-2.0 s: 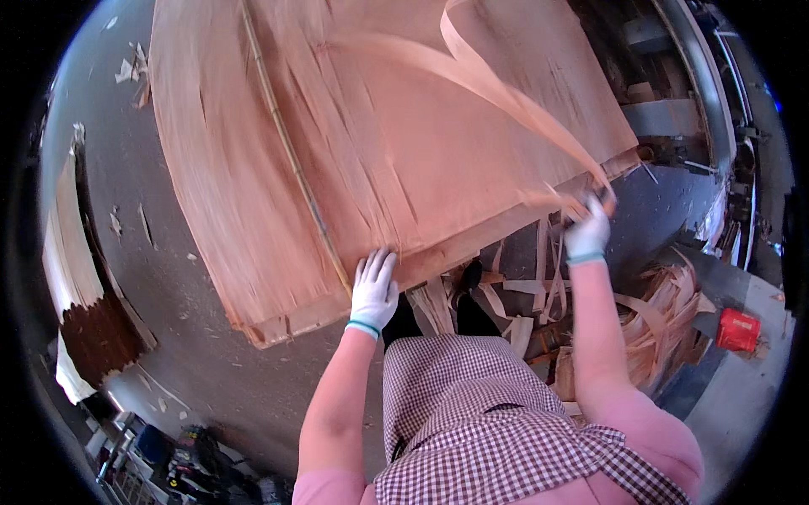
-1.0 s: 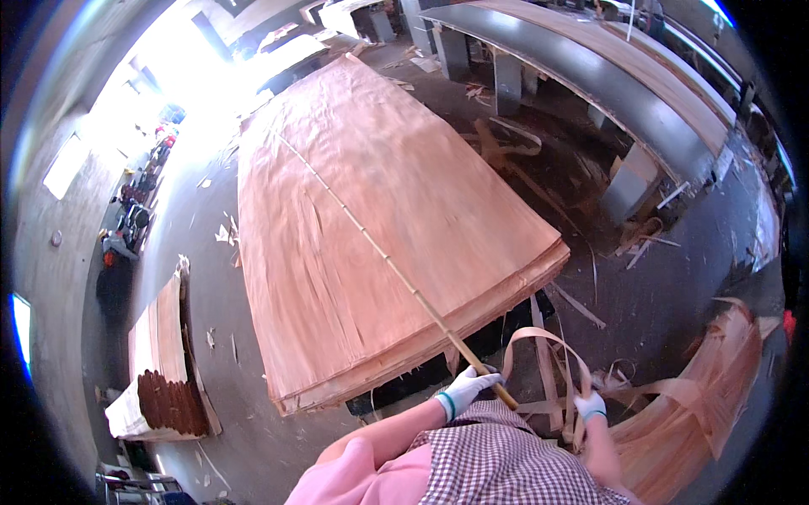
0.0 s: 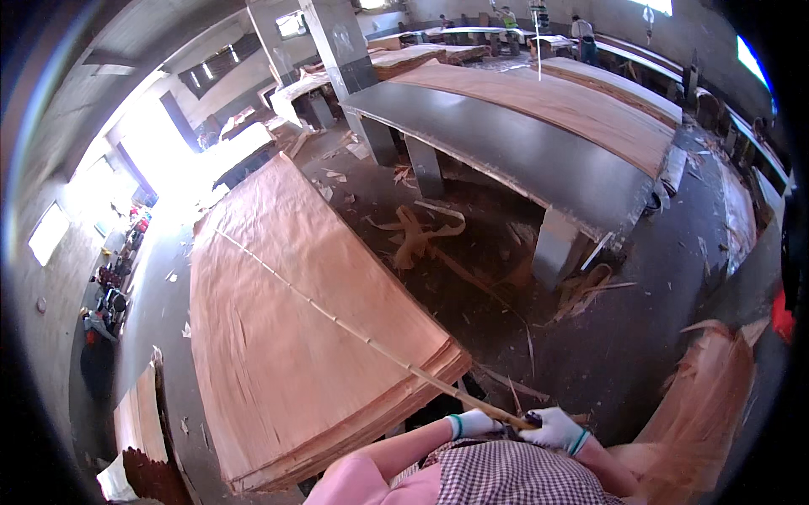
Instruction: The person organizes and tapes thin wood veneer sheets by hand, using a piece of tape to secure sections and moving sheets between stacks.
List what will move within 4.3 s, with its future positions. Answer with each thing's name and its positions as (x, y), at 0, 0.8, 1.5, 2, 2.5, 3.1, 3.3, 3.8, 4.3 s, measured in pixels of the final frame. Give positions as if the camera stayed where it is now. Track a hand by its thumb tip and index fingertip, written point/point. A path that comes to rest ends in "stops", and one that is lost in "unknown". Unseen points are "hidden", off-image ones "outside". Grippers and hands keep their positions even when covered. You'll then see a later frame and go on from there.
long bamboo pole: (356, 333) (434, 202) (434, 197) (435, 198) (418, 178) (472, 160) (549, 160) (622, 129) (635, 108)
small dark utility knife: (533, 418) (566, 281) (550, 250) (550, 248) (515, 212) (581, 228) (651, 249) hidden hidden
left hand: (499, 430)/(508, 421) (504, 319)/(505, 313) (476, 328)/(475, 323) (475, 331)/(475, 327) (474, 337)/(474, 331) (501, 302)/(511, 305) (584, 227)/(590, 237) (739, 147)/(738, 144) (734, 133)/(737, 133)
right hand: (521, 436)/(523, 428) (560, 299)/(559, 299) (544, 265)/(547, 267) (544, 265)/(546, 267) (509, 228)/(513, 231) (576, 241)/(576, 244) (645, 254)/(645, 253) (701, 229)/(697, 228) (702, 191)/(700, 189)

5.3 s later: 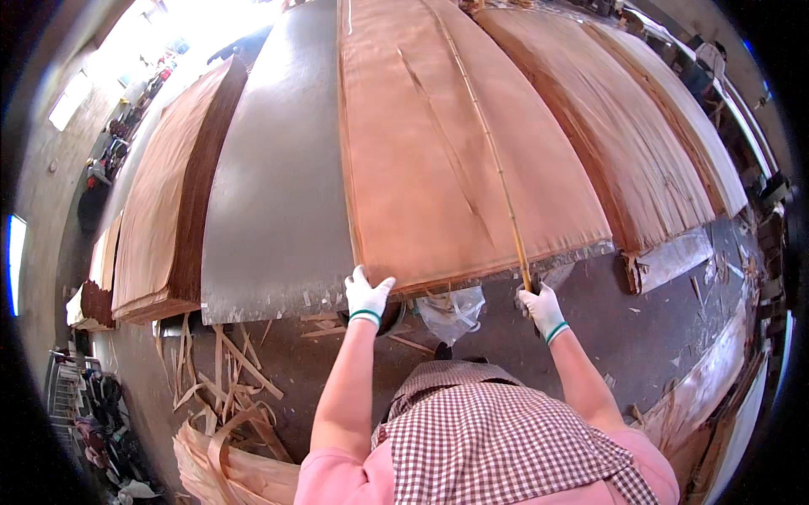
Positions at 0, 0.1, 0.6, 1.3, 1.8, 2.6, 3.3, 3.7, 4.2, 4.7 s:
long bamboo pole: (487, 134) (481, 137) (505, 128) (519, 124) (527, 109) (587, 245) (463, 64) (281, 134) (271, 162) (293, 302)
small dark utility knife: (535, 287) (534, 292) (572, 275) (589, 264) (595, 259) (583, 247) (498, 238) (518, 272) (522, 248) (514, 235)
large split veneer sheet: (455, 149) (448, 151) (449, 152) (444, 153) (465, 134) (531, 77) (490, 92) (420, 116) (420, 125) (422, 144)
left hand: (390, 283)/(360, 268) (383, 284)/(360, 266) (369, 273)/(357, 265) (359, 281)/(348, 272) (457, 190)/(447, 179) (594, 167)/(567, 139) (463, 136)/(460, 118) (301, 221)/(299, 195) (282, 231)/(279, 206) (401, 247)/(388, 218)
right hand: (518, 291)/(522, 292) (519, 299)/(522, 299) (557, 282)/(558, 282) (579, 272)/(580, 273) (582, 265)/(584, 270) (573, 256)/(573, 260) (482, 248)/(483, 255) (526, 270)/(507, 273) (508, 241)/(507, 246) (507, 230)/(504, 240)

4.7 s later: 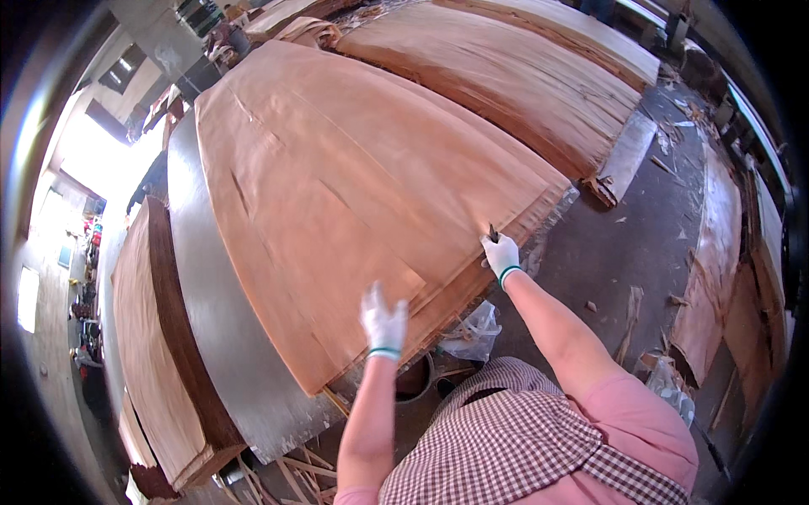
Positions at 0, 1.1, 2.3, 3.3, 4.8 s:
long bamboo pole: (334, 401) (232, 291) (395, 171) stops
small dark utility knife: (493, 235) hidden outside outside hidden
large split veneer sheet: (367, 196) (266, 264) (185, 242) stops
wide tapered veneer strip: hidden hidden outside outside (128, 291)
narrow tapered veneer strip: hidden hidden hidden outside (88, 364)
left hand: (401, 303)/(375, 283) (234, 416)/(231, 413) (339, 452)/(347, 453) (304, 493)/(310, 489) (125, 350)/(154, 358)
right hand: (485, 235)/(487, 244) (348, 399)/(344, 372) (432, 504)/(434, 503) outside unknown

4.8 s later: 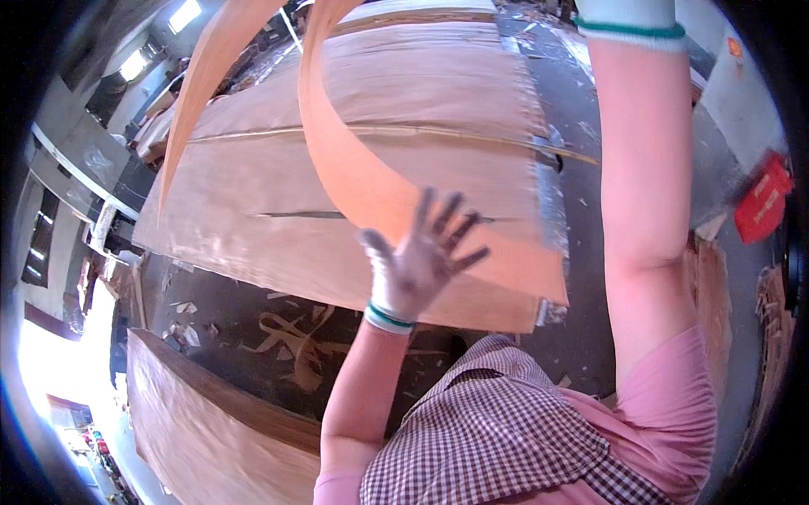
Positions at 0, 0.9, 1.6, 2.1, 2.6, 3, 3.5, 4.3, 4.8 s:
small dark utility knife: hidden (405, 265) (389, 233) (400, 180) (411, 129) (419, 93) (513, 203) (415, 263) (445, 212)
wide tapered veneer strip: (326, 133) (302, 207) (330, 206) (378, 226) (334, 214) (309, 199) (204, 184) (339, 188) (363, 190)
narrow tapered veneer strip: (348, 158) (403, 253) (420, 257) (637, 215) (624, 108) (436, 114) (405, 134) stops
left hand: (353, 234)/(434, 190) (275, 213)/(282, 214) (269, 231)/(277, 230) (272, 234)/(277, 231) (265, 233)/(268, 232) (259, 230)/(262, 229) (170, 101)/(168, 92) (358, 231)/(362, 214) (346, 207)/(349, 193)

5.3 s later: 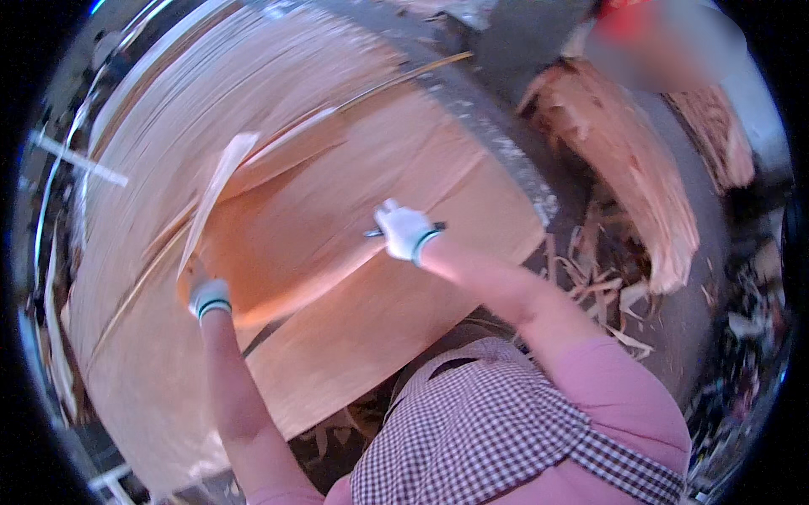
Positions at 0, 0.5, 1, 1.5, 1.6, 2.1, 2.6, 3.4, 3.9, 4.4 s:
small dark utility knife: (386, 232) (401, 230) (424, 253) (448, 233) (451, 226) (419, 221) (374, 203) (466, 207) (478, 201) (389, 274)
wide tapered veneer strip: (297, 271) (270, 341) (270, 353) (278, 349) (281, 349) (282, 378) (286, 317) (325, 274) (329, 270) (291, 312)
left hand: (214, 278)/(186, 256) (246, 362)/(237, 349) (243, 409)/(226, 392) (269, 427)/(232, 412) (259, 426)/(235, 412) (197, 420)/(188, 407) (242, 355)/(215, 343) unknown
right hand: (389, 232)/(384, 221) (404, 231)/(402, 225) (430, 253)/(422, 248) (445, 238)/(441, 233) (446, 232)/(445, 226) (419, 226)/(419, 219) (378, 206)/(376, 200) (453, 193)/(450, 204) (469, 186)/(464, 197) (396, 286)/(392, 280)

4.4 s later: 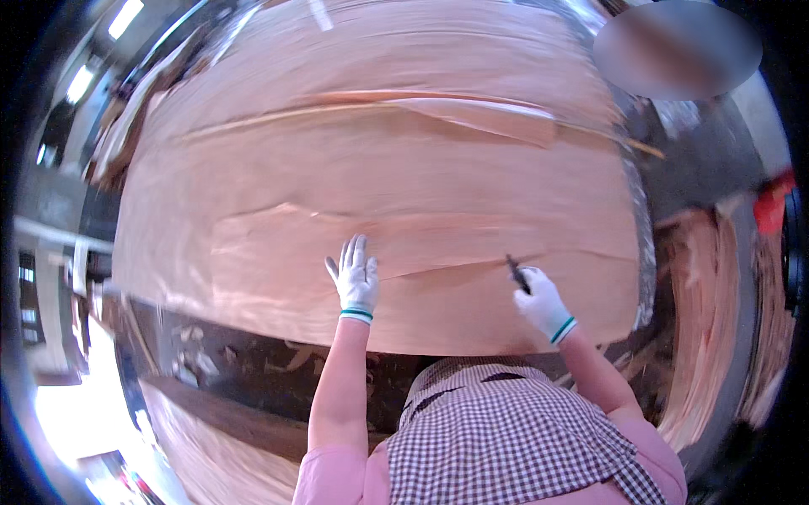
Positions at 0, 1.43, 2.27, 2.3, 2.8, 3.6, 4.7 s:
small dark utility knife: (518, 275) (457, 260) (573, 185) (548, 186) (283, 251) (394, 225) (660, 221)
left hand: (370, 262)/(358, 239) (423, 259)/(403, 236) (412, 258)/(396, 239) (407, 257)/(392, 237) (337, 264)/(322, 254) (398, 247)/(374, 223) (500, 244)/(489, 217)
right hand: (517, 288)/(517, 281) (478, 265)/(478, 261) (581, 195)/(584, 190) (558, 195)/(561, 190) (291, 250)/(297, 242) (415, 229)/(418, 227) (659, 226)/(660, 221)

